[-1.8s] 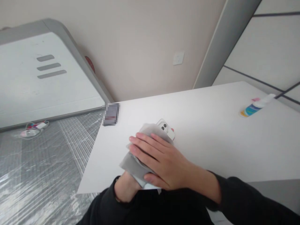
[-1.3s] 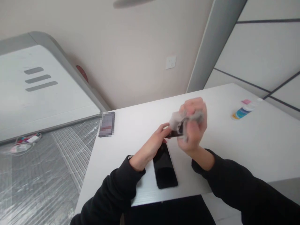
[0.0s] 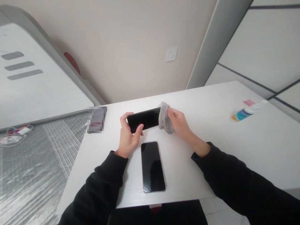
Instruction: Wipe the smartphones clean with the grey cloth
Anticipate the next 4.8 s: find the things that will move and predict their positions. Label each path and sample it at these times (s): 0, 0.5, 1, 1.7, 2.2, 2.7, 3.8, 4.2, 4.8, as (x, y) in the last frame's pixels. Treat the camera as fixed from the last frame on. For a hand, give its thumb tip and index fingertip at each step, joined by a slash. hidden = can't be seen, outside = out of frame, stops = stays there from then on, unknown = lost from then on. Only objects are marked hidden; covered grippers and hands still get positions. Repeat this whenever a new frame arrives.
grey cleaning cloth: (165, 118) (163, 120) (168, 114) (164, 113) (165, 120) (166, 109) (161, 118) (162, 122) (160, 125)
left hand: (143, 125)/(133, 116) (139, 122)/(130, 115) (144, 131)/(135, 117) (141, 127)/(131, 115) (141, 128)/(132, 116) unknown
right hand: (167, 109)/(168, 120) (161, 117)/(160, 116) (170, 111)/(163, 110) (163, 117)/(161, 104) (161, 114)/(163, 118) (161, 116)/(162, 108) (160, 114)/(157, 116) (158, 117)/(156, 118) (156, 118)/(156, 117)

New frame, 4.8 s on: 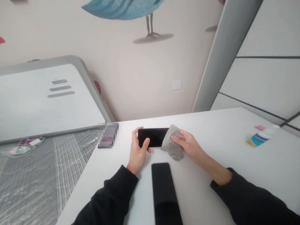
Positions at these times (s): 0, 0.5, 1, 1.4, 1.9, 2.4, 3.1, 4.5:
white-backed OPPO smartphone: (156, 137) (157, 139) (155, 141) (163, 138) (161, 133) (170, 132) (174, 129) (163, 137)
grey cleaning cloth: (173, 142) (173, 142) (171, 144) (181, 137) (174, 142) (173, 144) (170, 148) (174, 138)
left hand: (150, 136)/(143, 129) (150, 135)/(144, 130) (149, 134)/(145, 131) (156, 137)/(152, 135) (152, 137)/(148, 136) (162, 142)/(157, 142) (166, 146)/(162, 138) (161, 142)/(159, 137)
right hand: (170, 135)/(168, 135) (175, 131)/(173, 140) (171, 134)/(169, 139) (183, 125)/(177, 128) (176, 131)/(171, 134) (175, 133)/(169, 137) (176, 131)/(168, 133) (179, 130)/(173, 131)

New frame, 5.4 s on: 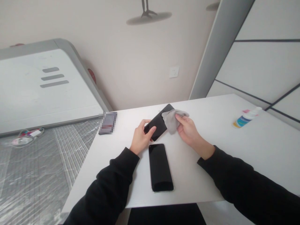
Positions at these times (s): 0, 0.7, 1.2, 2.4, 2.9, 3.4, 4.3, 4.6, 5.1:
white-backed OPPO smartphone: (160, 122) (155, 125) (154, 128) (152, 125) (154, 127) (154, 127) (153, 128) (153, 127) (157, 130)
grey cleaning cloth: (173, 120) (168, 127) (167, 128) (167, 127) (168, 127) (168, 128) (168, 128) (169, 127) (173, 126)
left hand: (155, 126)/(152, 123) (144, 120)/(141, 120) (144, 120)/(142, 121) (142, 120)/(139, 119) (146, 121)/(143, 120) (144, 122)/(142, 120) (144, 123)/(142, 120) (144, 123)/(141, 119) (149, 124)/(147, 121)
right hand: (174, 115)/(172, 116) (164, 123)/(168, 126) (167, 120)/(168, 126) (167, 120)/(168, 128) (167, 120)/(169, 127) (166, 122)/(166, 127) (169, 120)/(165, 124) (170, 120)/(167, 123) (172, 116)/(178, 128)

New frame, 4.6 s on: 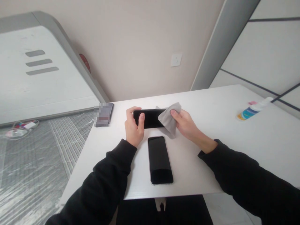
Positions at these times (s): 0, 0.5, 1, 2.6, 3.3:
white-backed OPPO smartphone: (152, 118) (157, 121) (155, 120) (147, 115) (152, 122)
grey cleaning cloth: (169, 119) (174, 117) (172, 120) hidden (144, 116)
left hand: (143, 114)/(139, 110) (149, 115)/(145, 112) (145, 113)/(143, 110) (156, 120)/(142, 99) (163, 121)/(159, 107)
right hand: (171, 110)/(167, 115) (173, 107)/(179, 120) (179, 103)/(167, 109) unknown

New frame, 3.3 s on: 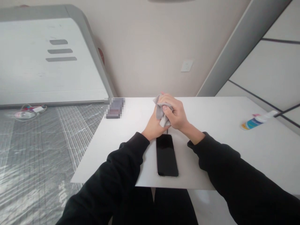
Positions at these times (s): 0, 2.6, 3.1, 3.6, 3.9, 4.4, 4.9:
grey cleaning cloth: (161, 111) (165, 110) (169, 111) (162, 118) (160, 114) (165, 112) (167, 110)
right hand: (163, 106)/(160, 112) (165, 98)/(169, 110) (165, 96)/(167, 107) (156, 108)/(158, 111) (159, 103)/(161, 106) (162, 106)/(164, 106) (163, 104)/(167, 109)

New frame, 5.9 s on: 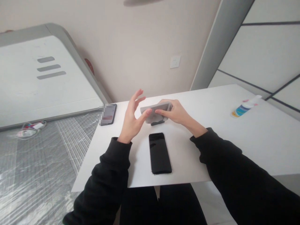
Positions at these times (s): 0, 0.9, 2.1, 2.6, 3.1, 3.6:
white-backed OPPO smartphone: (157, 118) (159, 114) (151, 108) (151, 109) (149, 109) (146, 109)
grey cleaning cloth: (155, 112) (159, 107) hidden (141, 106) (139, 105) (135, 108)
left hand: (155, 111)/(147, 90) (169, 109)/(169, 104) unknown
right hand: (154, 110)/(158, 111) (152, 114)/(152, 110) (155, 117)/(157, 108) (157, 117)/(156, 106) (153, 119)/(155, 100) (150, 121)/(152, 99)

